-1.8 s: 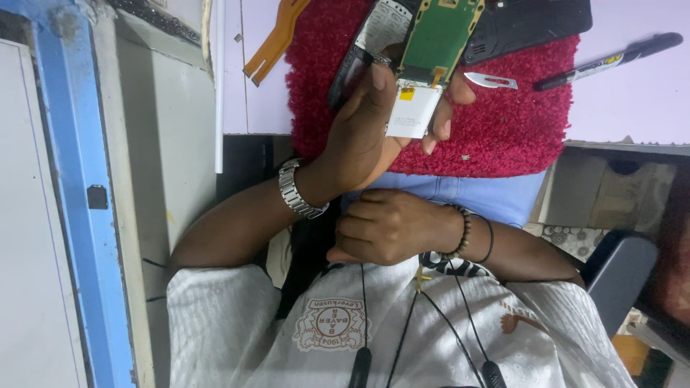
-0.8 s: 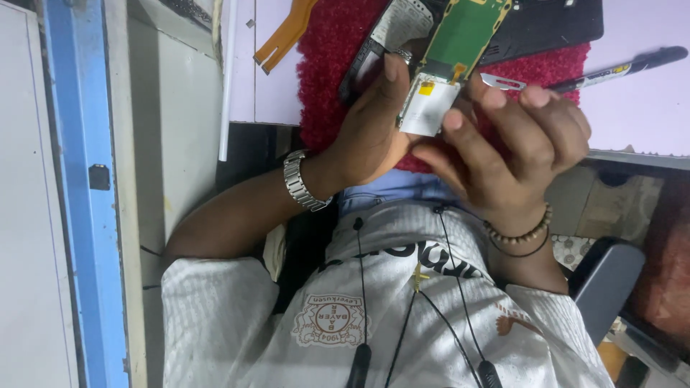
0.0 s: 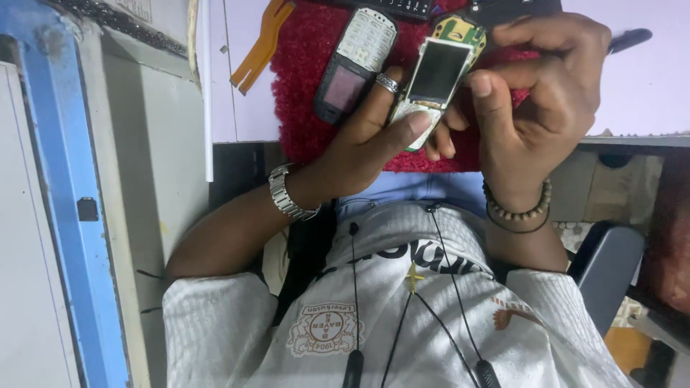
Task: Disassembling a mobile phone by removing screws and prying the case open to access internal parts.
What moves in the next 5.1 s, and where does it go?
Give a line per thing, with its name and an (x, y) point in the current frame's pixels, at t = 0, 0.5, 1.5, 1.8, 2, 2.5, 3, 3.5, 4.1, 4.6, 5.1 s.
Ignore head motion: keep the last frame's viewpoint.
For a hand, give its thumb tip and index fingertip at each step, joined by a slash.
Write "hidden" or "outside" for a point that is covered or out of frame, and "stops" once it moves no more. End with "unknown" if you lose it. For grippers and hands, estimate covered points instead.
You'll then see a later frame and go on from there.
opened phone with green circuit board and screen: (436, 82) (431, 77) (462, 70) (462, 80) (464, 79) (467, 78) (468, 81) (465, 84) (463, 82) (467, 84) (438, 94)
left hand: (424, 119)/(441, 100) (408, 107)/(425, 70) (440, 150)/(446, 73) (450, 153)/(429, 78) (450, 150)/(427, 72) (451, 148)/(435, 66) (452, 155)/(439, 69) (449, 156)/(438, 71) (449, 157)/(438, 69) (453, 156)/(440, 61) (439, 150)/(420, 67)
right hand: (489, 71)/(485, 82) (434, 124)/(478, 49) (464, 121)/(480, 76) (499, 96)/(480, 77) (498, 95)/(485, 76) (500, 93)/(478, 73) (504, 91)/(481, 77) (501, 92)/(479, 76) (495, 87)/(474, 75) (495, 102)/(470, 73) (459, 122)/(460, 102)

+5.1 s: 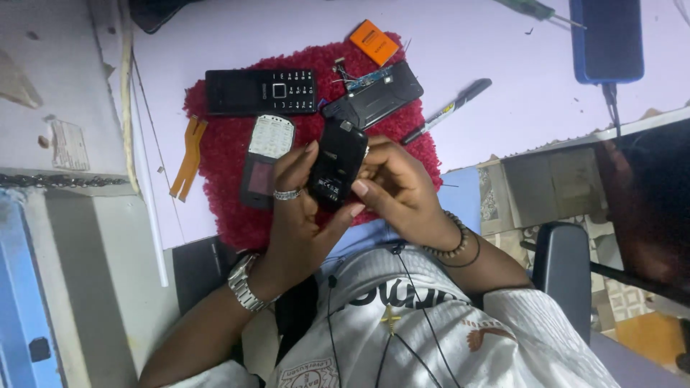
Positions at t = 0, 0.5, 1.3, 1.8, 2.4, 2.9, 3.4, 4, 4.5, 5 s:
opened phone with green circuit board and screen: (337, 164) (321, 168) (272, 156) (300, 157) (301, 161) (305, 161) (300, 156) (281, 145) (278, 139) (275, 154)
black phone with white inner label: hidden hidden hidden hidden hidden hidden outside (387, 35) hidden hidden
left hand: (356, 206)/(314, 149) (336, 200)/(324, 151) (303, 168)/(317, 147) (320, 169)/(336, 155) (322, 172)/(334, 156) (324, 177)/(333, 156) (319, 177)/(334, 161) (311, 168)/(334, 159) (310, 168)/(282, 118) (381, 227)/(369, 187)
right hand: (360, 182)/(358, 165) (353, 211)/(348, 170) (367, 246)/(364, 220) (510, 357)/(510, 355) (546, 325)/(504, 320) unknown

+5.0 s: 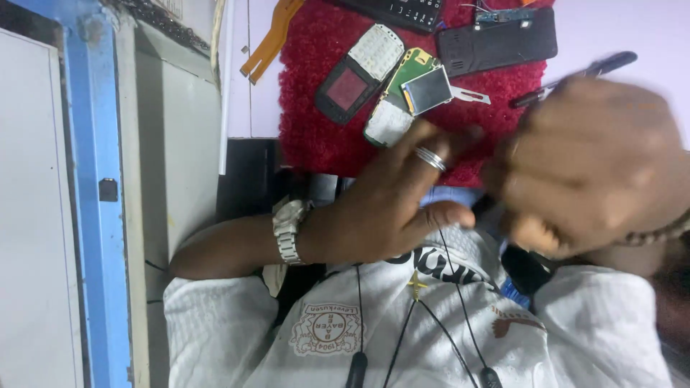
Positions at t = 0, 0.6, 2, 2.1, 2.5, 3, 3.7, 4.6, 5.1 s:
black phone with white inner label: hidden (444, 136) (415, 108) (417, 109) (417, 112) (416, 110) (414, 99) (395, 91) (350, 90)
black back cover with camera cutout: hidden (452, 136) (427, 108) (429, 110) (427, 112) (425, 110) (541, 97) (604, 120) (589, 155)
left hand: (465, 207)/(457, 160) (448, 176)/(438, 120) (401, 111)/(405, 48) (404, 114)/(406, 50) (410, 126)/(408, 50) (412, 133)/(406, 50) (386, 105)/(412, 43) (355, 96)/(377, 29) (346, 109)/(296, 68)
right hand: (502, 197)/(534, 185) (443, 215)/(467, 160) (431, 186)/(436, 158) (433, 188)/(435, 158) (428, 185)/(434, 161) (428, 177)/(434, 158) (529, 203)/(533, 151) (575, 200)/(608, 146) (605, 246)/(604, 167)

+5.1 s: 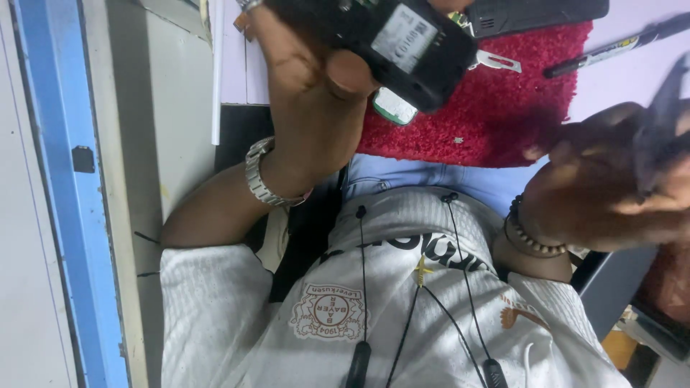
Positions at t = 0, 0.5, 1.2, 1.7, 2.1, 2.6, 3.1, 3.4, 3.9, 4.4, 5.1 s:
opened phone with green circuit board and screen: (415, 81) (415, 81) (415, 81) (439, 45) (442, 52) (450, 66) (450, 79) (455, 69) (462, 83) (415, 63) (418, 67)
black phone with white inner label: (383, 38) (459, 114) (471, 136) (541, 51) (537, 50) (542, 49) (547, 47) (564, 43) (596, 33) (563, 34) (539, 40)
black back cover with camera cutout: (661, 124) (542, 245) (507, 218) (526, 182) (517, 177) (516, 176) (514, 175) (518, 175) (521, 178) (504, 173) (491, 170)
left hand: (376, 63)/(320, 8) (484, 183)/(429, 79) (489, 205)/(458, 100) (459, 93)/(431, 47) (439, 93)/(435, 51) (426, 98)/(454, 24) (446, 105)/(465, 15) (470, 103)/(467, 7) (453, 70)/(492, 6) (391, 45)/outside (373, 16)/outside
right hand: (665, 230)/(679, 138) (607, 220)/(605, 196) (483, 180)/(536, 104) (533, 101)/(610, 45) (531, 102)/(606, 48) (534, 100)/(610, 47) (536, 101)/(621, 50) (552, 99)/(640, 44) (574, 101)/(669, 42) (547, 94)/(639, 42) (525, 90)/(606, 43)

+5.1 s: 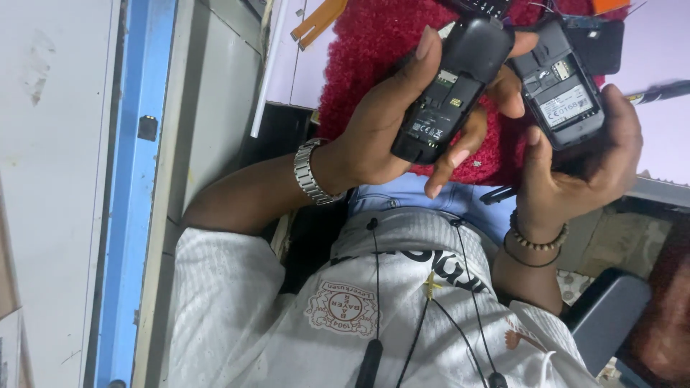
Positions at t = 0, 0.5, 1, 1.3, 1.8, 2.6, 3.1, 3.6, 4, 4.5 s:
opened phone with green circuit board and screen: (453, 91) (455, 99) (459, 112) (455, 97) (461, 107) (455, 101) stops
black phone with white inner label: (555, 84) (552, 89) (548, 92) (551, 95) (553, 96) (552, 95) (561, 97) stops
left hand: (427, 41)/(531, 41) (419, 40)/(535, 55) (428, 53)/(538, 69) (425, 37)/(530, 48) (434, 49)/(539, 63) (414, 40)/(530, 68) (441, 61)/(525, 71) (431, 55)/(523, 69) stops
right hand: (539, 125)/(613, 94) (534, 128)/(603, 96) (531, 132)/(597, 100) (534, 136)/(602, 100) (537, 136)/(604, 104) (535, 136)/(604, 105) (536, 141)/(620, 122) (534, 147)/(617, 121) stops

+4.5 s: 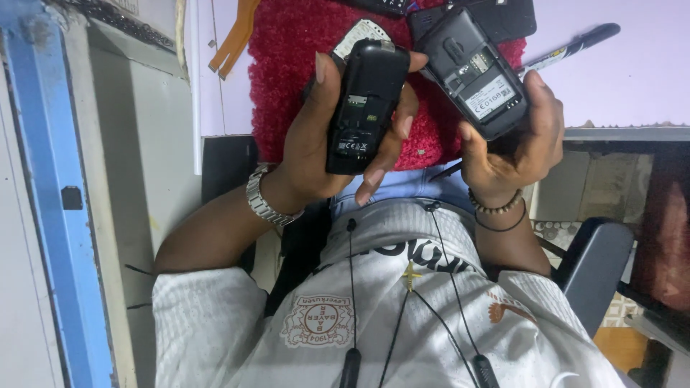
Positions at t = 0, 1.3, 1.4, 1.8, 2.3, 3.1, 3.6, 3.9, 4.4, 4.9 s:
opened phone with green circuit board and screen: (367, 107) (383, 101) (377, 84) (375, 94) (354, 84) (353, 98) (347, 96) stops
black phone with white inner label: (472, 73) (614, 13) (614, 13) (614, 13) hidden hidden hidden hidden hidden hidden
black back cover with camera cutout: (448, 171) (587, 75) stops
silver scalpel blade: hidden hidden hidden (428, 135) (389, 131) (381, 138) (378, 150) (378, 150) (382, 154) (386, 141)
left hand: (315, 65)/(421, 61) (362, 102)/(404, 34) (375, 112)/(394, 28) (399, 105)/(370, 47) (351, 71)/(378, 65) (305, 71)/(379, 83) (306, 55)/(395, 68) (301, 56)/(387, 72) (305, 57)/(391, 83) (304, 58)/(390, 75)
right hand: (466, 124)/(535, 80) (430, 83)/(447, 85) (435, 82)/(450, 88) (455, 132)/(465, 135) (401, 139)/(413, 141) (392, 146)/(400, 147) (390, 157)/(399, 150) (396, 153)/(402, 144) (393, 155)/(398, 166) (399, 150)/(402, 157)

